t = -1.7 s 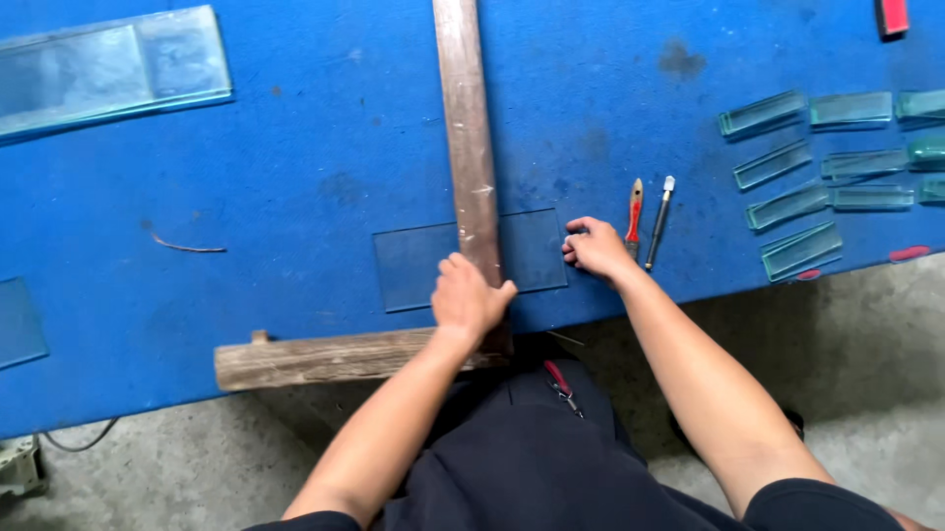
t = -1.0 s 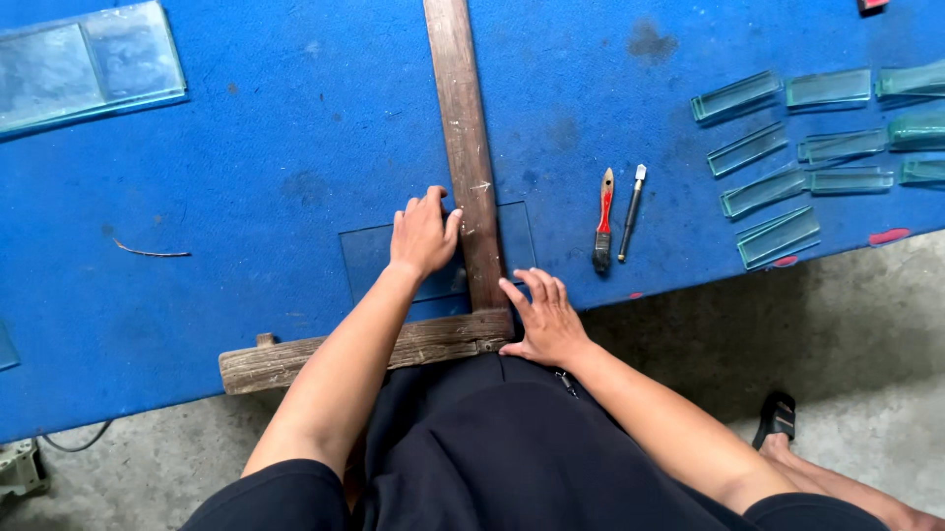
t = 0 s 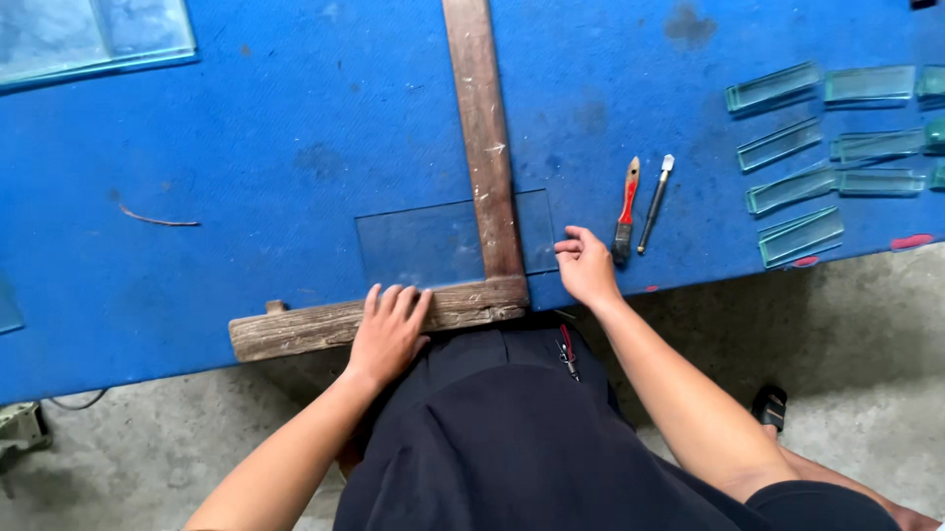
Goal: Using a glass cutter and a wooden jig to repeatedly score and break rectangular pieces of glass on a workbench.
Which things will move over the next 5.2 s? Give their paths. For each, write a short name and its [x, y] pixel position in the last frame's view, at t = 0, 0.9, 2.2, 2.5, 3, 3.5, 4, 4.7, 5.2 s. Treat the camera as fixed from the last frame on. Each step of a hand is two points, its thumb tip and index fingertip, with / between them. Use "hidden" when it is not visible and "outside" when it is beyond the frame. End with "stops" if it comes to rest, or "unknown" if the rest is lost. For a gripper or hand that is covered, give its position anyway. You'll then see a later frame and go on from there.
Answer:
red-handled brush: [628, 211] [628, 211] [558, 201] [562, 253] [565, 160] [595, 150] stops
glass cutter: [656, 204] [656, 204] [656, 204] [656, 204] [656, 204] [660, 197] [550, 225] [528, 205] [529, 208]
left hand: [424, 342]/[427, 293] [442, 255]/[422, 208] [507, 282]/[505, 202] [505, 280]/[504, 201] [506, 280]/[504, 201] [508, 281]/[505, 202] [508, 280]/[505, 199] [510, 280]/[515, 194] [511, 252]/[524, 200]
right hand: [563, 255]/[564, 230] [566, 248]/[559, 228] [555, 203]/[554, 193] [561, 246]/[554, 251] [567, 162]/[568, 155] [648, 208]/[663, 201] [550, 232]/[544, 217] [527, 207]/[518, 201] [527, 216]/[522, 218]

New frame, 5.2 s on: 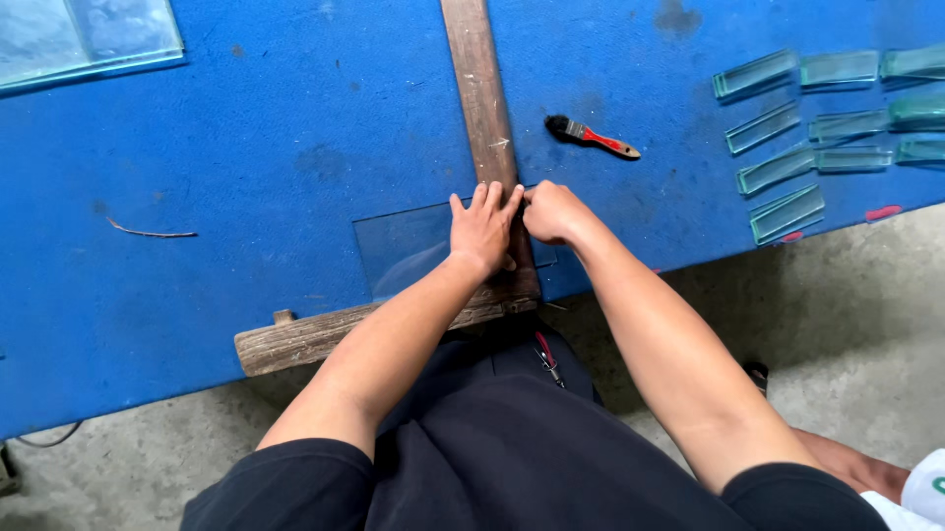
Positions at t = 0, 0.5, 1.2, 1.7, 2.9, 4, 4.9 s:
wooden L-shaped jig: [492, 145] [499, 150] [500, 155] [498, 160] [355, 166] stops
rectangular glass pane: [447, 243] [447, 243] [447, 243] [447, 243] [450, 226] [455, 221] [430, 220]
red-handled brush: [591, 137] [591, 137] [591, 137] [591, 137] [584, 262] [566, 246] [544, 263]
glass cutter: [529, 198] [529, 198] [536, 264] [645, 195] [637, 201] stops
left hand: [513, 243]/[523, 190] [507, 228]/[526, 192] [512, 272]/[513, 190] [479, 305]/[490, 274] [492, 265]/[505, 180] [510, 243]/[492, 168] [501, 222]/[441, 172]
right hand: [526, 207]/[520, 209] [526, 204]/[519, 198] [539, 271]/[533, 260] [639, 205]/[652, 190] [574, 266]/[575, 242] [554, 252]/[554, 226] [512, 212]/[476, 132]

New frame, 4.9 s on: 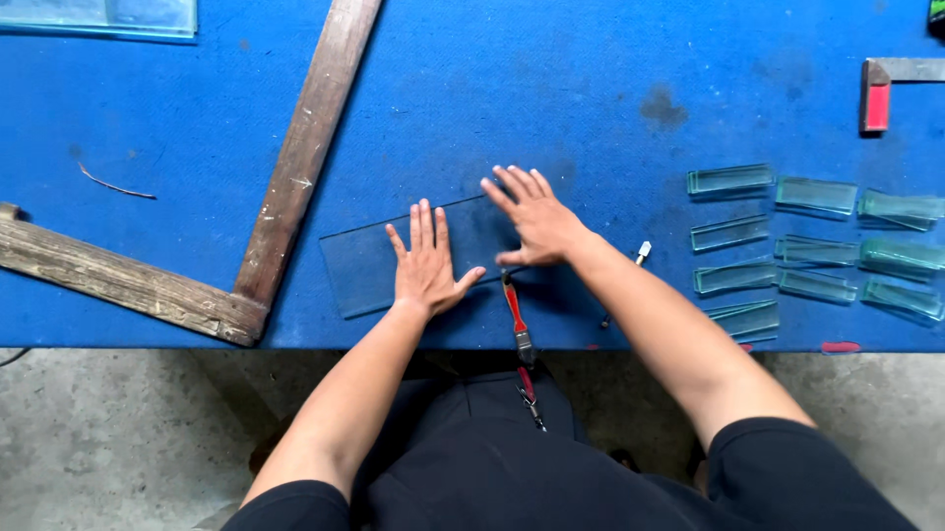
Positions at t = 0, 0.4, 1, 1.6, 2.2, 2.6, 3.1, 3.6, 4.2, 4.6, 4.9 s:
wooden L-shaped jig: [292, 180] [292, 180] [292, 180] [290, 192] [286, 195] [412, 192] stops
rectangular glass pane: [425, 251] [412, 256] [410, 258] [410, 258] [410, 258] [404, 256] [398, 261] [401, 272] [390, 267] [383, 276] [383, 276]
red-handled brush: [518, 320] [518, 320] [518, 320] [514, 313] [572, 297] stops
narrow glass strip: hidden [542, 232] [751, 327] [731, 330] stops
left hand: [485, 271]/[440, 210] [442, 261]/[393, 205] [429, 242]/[384, 191] [277, 305]/[232, 255] [320, 328]/[274, 291] [442, 325]/[394, 286] [343, 247]/[291, 225] [324, 272]/[310, 266] [346, 230]/[345, 198] [348, 251]/[342, 232] [304, 257]/[271, 230]
right hand: [498, 264]/[481, 181] [533, 273]/[516, 185] [719, 341]/[822, 299] [494, 327]/[516, 290] [476, 264]/[498, 239] [476, 260]/[492, 242] [486, 265]/[503, 247] [485, 295]/[500, 284] [491, 277]/[495, 270] [477, 289]/[483, 277] [478, 290]/[480, 281]

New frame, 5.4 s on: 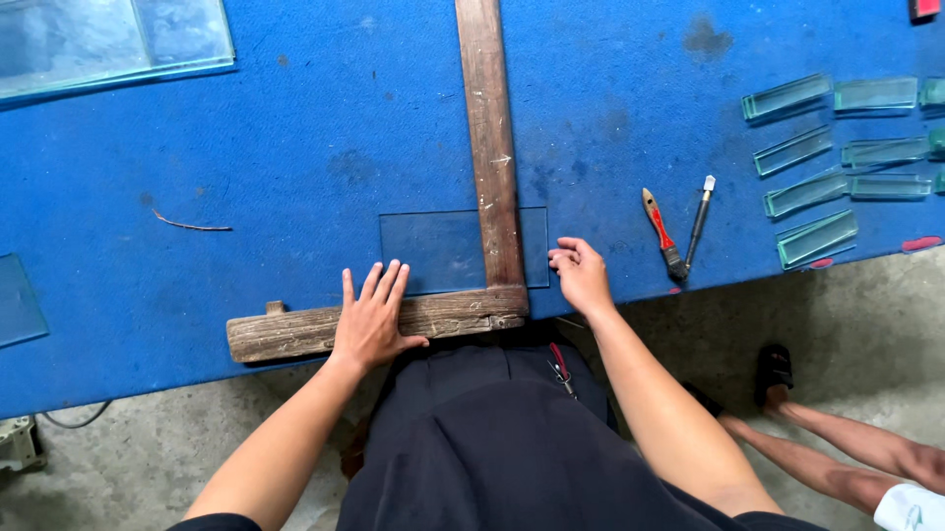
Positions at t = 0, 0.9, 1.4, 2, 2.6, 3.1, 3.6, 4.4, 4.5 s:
left hand: [422, 346]/[408, 267] [423, 340]/[414, 270] [435, 337]/[435, 250] [518, 276]/[500, 211] [513, 272]/[501, 211] stops
right hand: [558, 258]/[559, 243] [553, 237]/[552, 223] [546, 242]/[546, 228] [538, 244]/[543, 227] [645, 178]/[651, 173] [751, 173]/[745, 182] [754, 165]/[750, 175] stops

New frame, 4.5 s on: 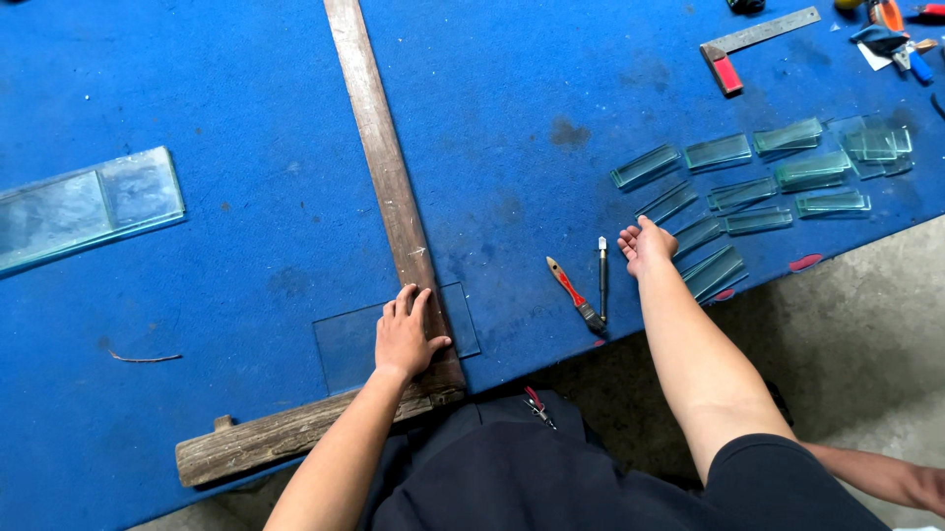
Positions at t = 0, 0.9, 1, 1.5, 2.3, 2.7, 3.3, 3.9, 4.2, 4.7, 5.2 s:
red-handled brush: [576, 295] [576, 295] [576, 295] [576, 295] [556, 298] [469, 296] [470, 281] [518, 293] [526, 216] stops
glass cutter: [602, 277] [602, 277] [602, 277] [602, 277] [602, 277] [602, 277] [602, 277] [602, 277] [601, 272] [471, 323] [450, 321]
left hand: [447, 344]/[426, 293] [446, 344]/[424, 293] [445, 345]/[423, 294] [445, 346]/[423, 296] [423, 393]/[410, 349] [436, 366]/[423, 303] stops
right hand: [642, 217]/[645, 224] [638, 215]/[658, 225] [638, 217]/[645, 227] [640, 218]/[649, 231] [549, 304]/[558, 290] [468, 297]/[466, 293] [466, 279]/[460, 280] [516, 285]/[517, 287] [591, 255]/[606, 253] [466, 315]/[463, 303] [438, 307]/[434, 307]

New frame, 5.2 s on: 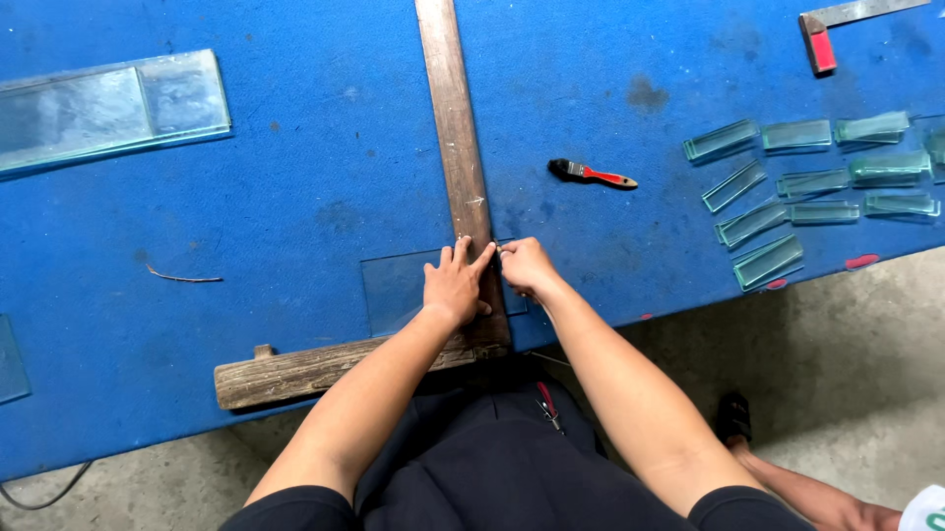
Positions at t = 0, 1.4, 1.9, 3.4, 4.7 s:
wooden L-shaped jig: [468, 202] [470, 200] [469, 205] [363, 220] [363, 220]
rectangular glass pane: [440, 288] [440, 288] [440, 288] [455, 281] [459, 256]
red-handled brush: [592, 174] [592, 174] [592, 174] [553, 306] [551, 307]
glass cutter: [517, 271] [524, 313] [536, 354] [632, 243] [632, 243]
left hand: [490, 315]/[493, 245] [491, 312]/[489, 247] [493, 319]/[487, 254] [483, 321]/[499, 236] [529, 255]/[533, 209]
right hand: [503, 256]/[496, 256] [513, 294]/[509, 295] [519, 333]/[513, 332] [551, 299]/[548, 297] [732, 217]/[679, 193]

